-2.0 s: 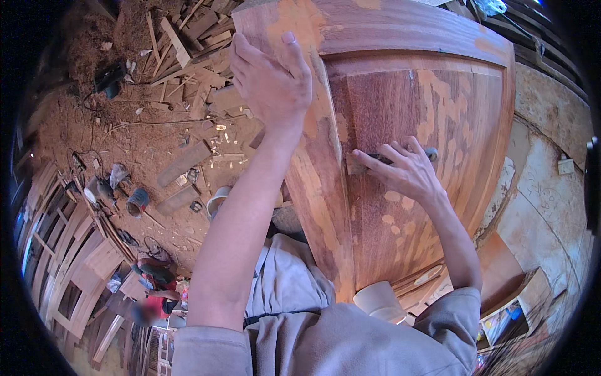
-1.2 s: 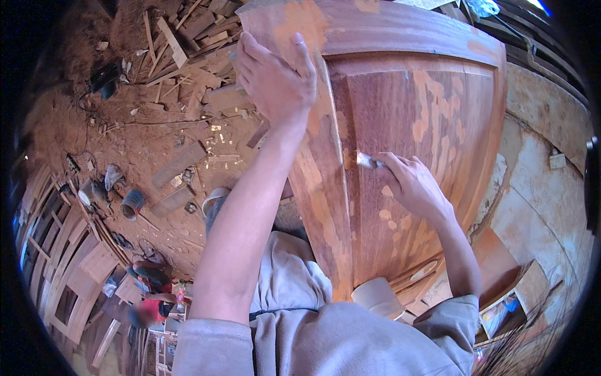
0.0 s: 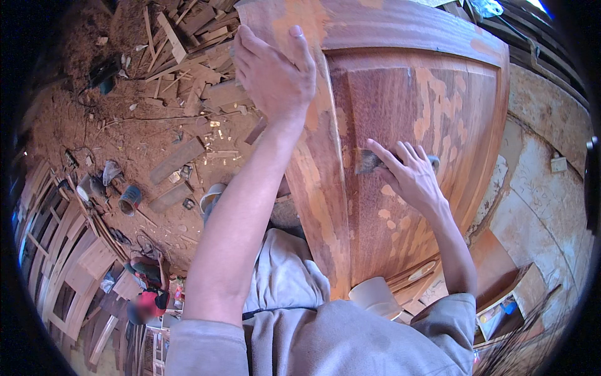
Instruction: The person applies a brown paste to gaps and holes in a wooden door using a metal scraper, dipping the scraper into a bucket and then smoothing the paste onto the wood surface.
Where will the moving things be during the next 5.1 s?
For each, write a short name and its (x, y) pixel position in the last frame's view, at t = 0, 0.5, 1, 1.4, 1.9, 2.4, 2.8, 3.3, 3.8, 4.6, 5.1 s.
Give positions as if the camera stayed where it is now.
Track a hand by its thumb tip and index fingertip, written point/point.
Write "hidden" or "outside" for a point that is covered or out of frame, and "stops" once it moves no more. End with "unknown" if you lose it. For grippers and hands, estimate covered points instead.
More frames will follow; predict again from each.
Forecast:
metal scraper: (394, 162) (386, 152) (387, 155) (386, 153) (385, 155) (391, 166) (398, 173) (387, 164) (392, 155) (388, 151) (395, 150)
right hand: (381, 170)/(373, 144) (380, 161)/(352, 147) (384, 163)/(352, 147) (380, 165)/(354, 146) (383, 164)/(350, 149) (384, 172)/(366, 147) (384, 169)/(385, 165) (363, 162)/(374, 161) (367, 151)/(380, 151) (362, 150)/(376, 148) (368, 146)/(383, 146)

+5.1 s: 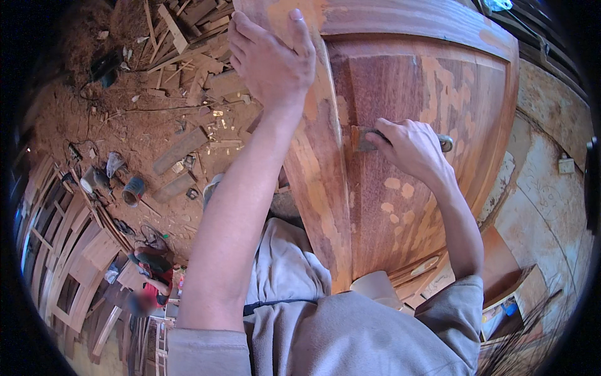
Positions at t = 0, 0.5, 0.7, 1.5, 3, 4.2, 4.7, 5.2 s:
metal scraper: (399, 141) (410, 150) (407, 150) (388, 139) (391, 162) (395, 160) (393, 159) (414, 176)
right hand: (371, 136)/(386, 137) (392, 161)/(383, 134) (388, 162)/(373, 129) (384, 151)/(353, 131) (376, 162)/(375, 154) (379, 154)/(378, 151) (373, 151)/(374, 148) (388, 161)/(395, 159)

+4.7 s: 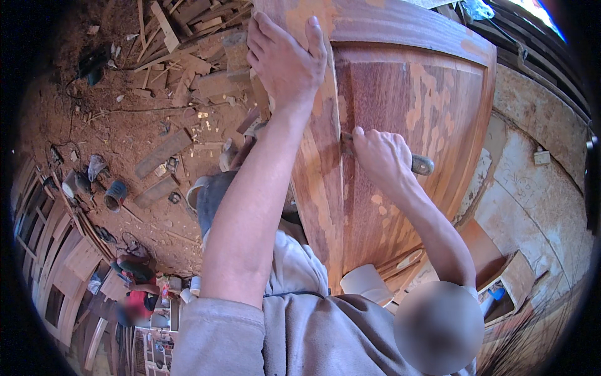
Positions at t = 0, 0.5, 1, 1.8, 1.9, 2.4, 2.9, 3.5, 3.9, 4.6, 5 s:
metal scraper: (385, 153) (404, 168) (336, 185) (311, 158) (311, 156) (320, 162) (381, 135) (381, 110) (395, 115) (392, 126) (386, 114)
left hand: (317, 20)/(259, 14) (319, 19)/(260, 13) (311, 22)/(254, 15) (296, 19)/(243, 18) (297, 18)/(244, 17) (299, 20)/(247, 18) (308, 21)/(254, 17) stops
right hand: (368, 146)/(368, 144) (380, 155)/(386, 154) (351, 169)/(336, 167) (325, 148)/(317, 145) (327, 148)/(318, 145) (337, 151)/(328, 150) (365, 135)/(373, 119) (352, 107)/(365, 102) (366, 106)/(380, 101) (378, 113)/(380, 107) (362, 107)/(375, 107)

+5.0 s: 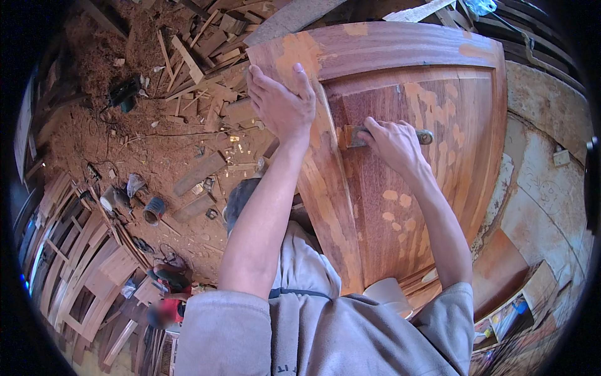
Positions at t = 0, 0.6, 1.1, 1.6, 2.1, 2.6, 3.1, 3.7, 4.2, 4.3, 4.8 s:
metal scraper: (387, 137) (379, 136) (392, 149) (381, 138) (381, 134) (388, 134) (390, 126) (385, 120) (383, 123) (383, 124) (383, 130)
right hand: (363, 133)/(376, 131) (359, 135)/(369, 129) (374, 143)/(381, 141) (383, 146)/(352, 131) (379, 142)/(348, 134) (381, 134)/(374, 123) (365, 124)/(373, 118) (359, 123)/(369, 118) (356, 127)/(366, 121) (356, 128)/(366, 123) (355, 134)/(364, 128)

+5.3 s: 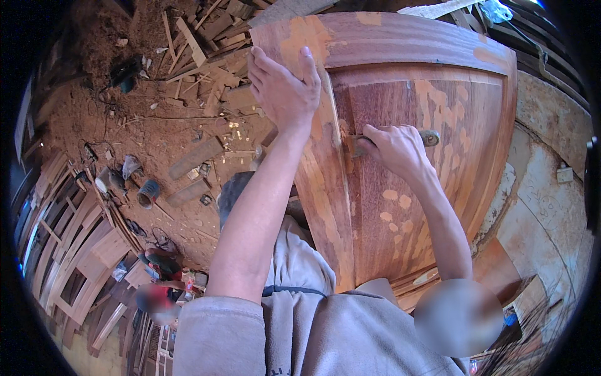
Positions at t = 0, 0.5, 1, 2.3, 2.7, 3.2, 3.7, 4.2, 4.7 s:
metal scraper: (390, 142) (386, 140) (394, 144) (399, 153) (380, 184) (377, 227) (350, 260) (314, 297) (325, 298)
left hand: (307, 51)/(254, 49) (305, 50)/(253, 48) (304, 51)/(253, 50) (308, 51)/(256, 50) (322, 76)/(276, 47) (344, 93)/(337, 87) (386, 166)/(382, 158) (387, 317)/(390, 314) (393, 306)/(398, 301)
right hand: (361, 142)/(371, 137) (358, 133)/(370, 132) (373, 138)/(383, 139) (383, 143)/(389, 147) (381, 177)/(380, 172) (382, 218)/(382, 214) (359, 253)/(358, 250) (326, 294)/(326, 291) (327, 299)/(331, 295)

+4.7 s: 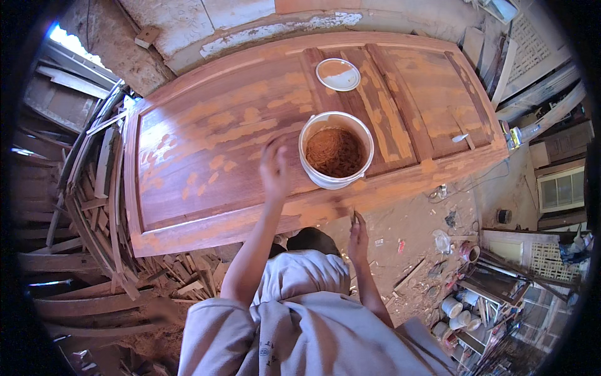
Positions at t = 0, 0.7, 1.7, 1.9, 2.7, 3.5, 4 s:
metal scraper: (356, 226) (350, 247) (350, 225) (364, 204) (339, 136) (338, 132) (357, 136)
left hand: (285, 150)/(282, 142) (263, 242)/(264, 239) (229, 284)/(231, 285) (236, 281)/(236, 281) (243, 290)/(244, 289) stops
right hand: (352, 225)/(357, 216) (343, 243)/(351, 230) (346, 221)/(349, 224) (365, 206)/(363, 206) (342, 137)/(344, 141) (340, 134)/(338, 134) (357, 134)/(353, 136)

